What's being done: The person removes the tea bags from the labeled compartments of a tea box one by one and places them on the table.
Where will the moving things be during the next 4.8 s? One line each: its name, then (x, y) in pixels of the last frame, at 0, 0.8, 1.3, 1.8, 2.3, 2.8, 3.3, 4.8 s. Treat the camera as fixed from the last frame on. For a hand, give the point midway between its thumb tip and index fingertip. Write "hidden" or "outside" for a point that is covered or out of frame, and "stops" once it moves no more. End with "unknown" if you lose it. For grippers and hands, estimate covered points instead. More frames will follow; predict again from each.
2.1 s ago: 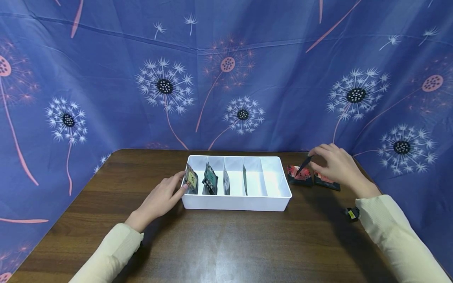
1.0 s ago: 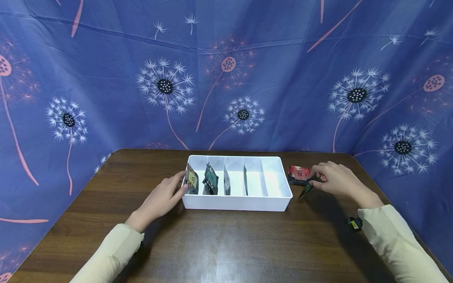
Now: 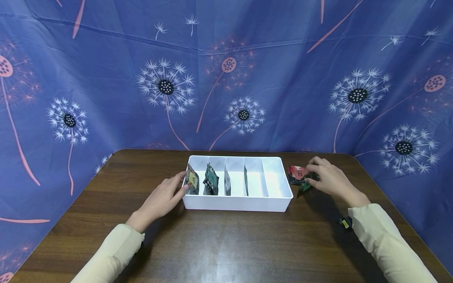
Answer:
green tea bag: (304, 187) (308, 191) (308, 199) stops
right hand: (312, 179) (312, 184) (309, 189) (307, 189) (307, 189) (306, 180) (295, 175) (254, 179)

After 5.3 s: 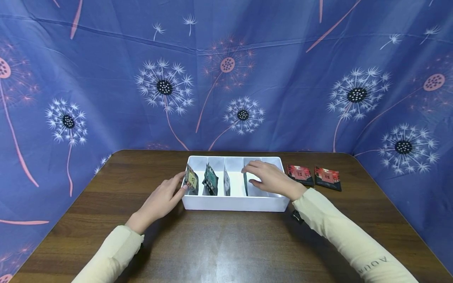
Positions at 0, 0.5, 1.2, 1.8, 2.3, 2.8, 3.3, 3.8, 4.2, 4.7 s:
green tea bag: (246, 181) (246, 181) (247, 181) (248, 180) (249, 179) (251, 177) (255, 169) (268, 163) (285, 161) (304, 168)
right hand: (250, 178) (251, 177) (251, 178) (252, 178) (254, 177) (257, 173) (263, 165) (278, 158) (297, 156) (318, 163)

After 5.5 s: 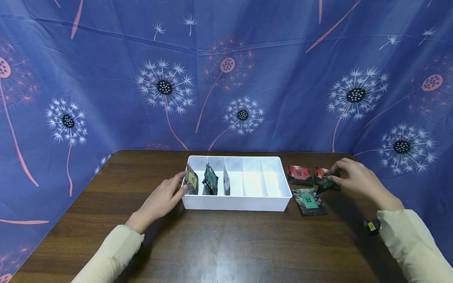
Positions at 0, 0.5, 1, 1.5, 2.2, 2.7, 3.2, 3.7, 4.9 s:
green tea bag: (326, 182) (338, 188) (339, 194) (338, 199) (339, 203) stops
right hand: (336, 176) (344, 184) (344, 189) (342, 192) (343, 196) (340, 191) (322, 182) (303, 174) (257, 178)

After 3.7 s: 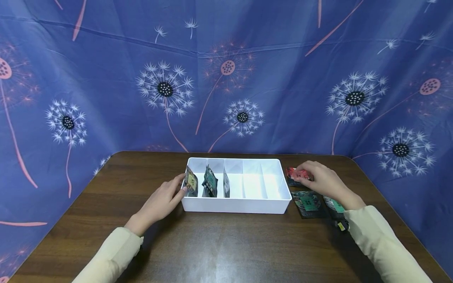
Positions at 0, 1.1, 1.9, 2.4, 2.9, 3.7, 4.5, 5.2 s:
right hand: (303, 176) (257, 180) (237, 181) (231, 182) (229, 182) (230, 182) (230, 182) (234, 176)

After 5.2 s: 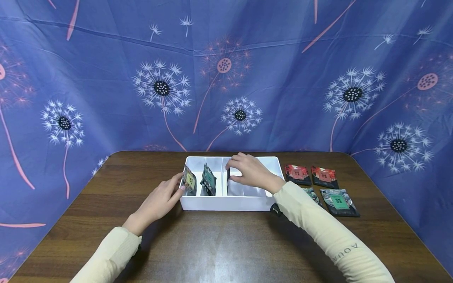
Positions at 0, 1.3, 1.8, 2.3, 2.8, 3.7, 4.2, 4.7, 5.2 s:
gray-white tea bag: (229, 177) (247, 162) (268, 159) (289, 158) (302, 165) (307, 191) (307, 198) (304, 213) (304, 219)
right hand: (232, 175) (253, 157) (276, 154) (299, 152) (314, 159) (316, 186) (314, 200) (310, 212) (304, 221)

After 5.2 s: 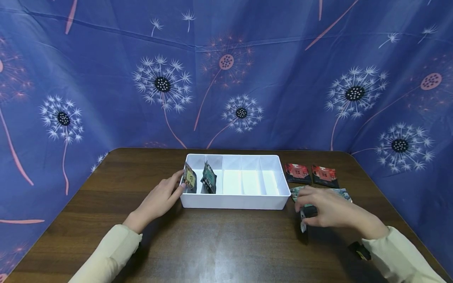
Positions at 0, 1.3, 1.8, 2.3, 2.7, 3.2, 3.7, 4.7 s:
gray-white tea bag: (305, 219) (297, 233) (298, 232) stops
left hand: (187, 179) (187, 179) (187, 179) (187, 179) (187, 179) (186, 177) (191, 170) (211, 175)
right hand: (305, 220) (292, 236) (290, 231) (284, 213) (281, 196) (283, 178) (283, 171) (281, 173)

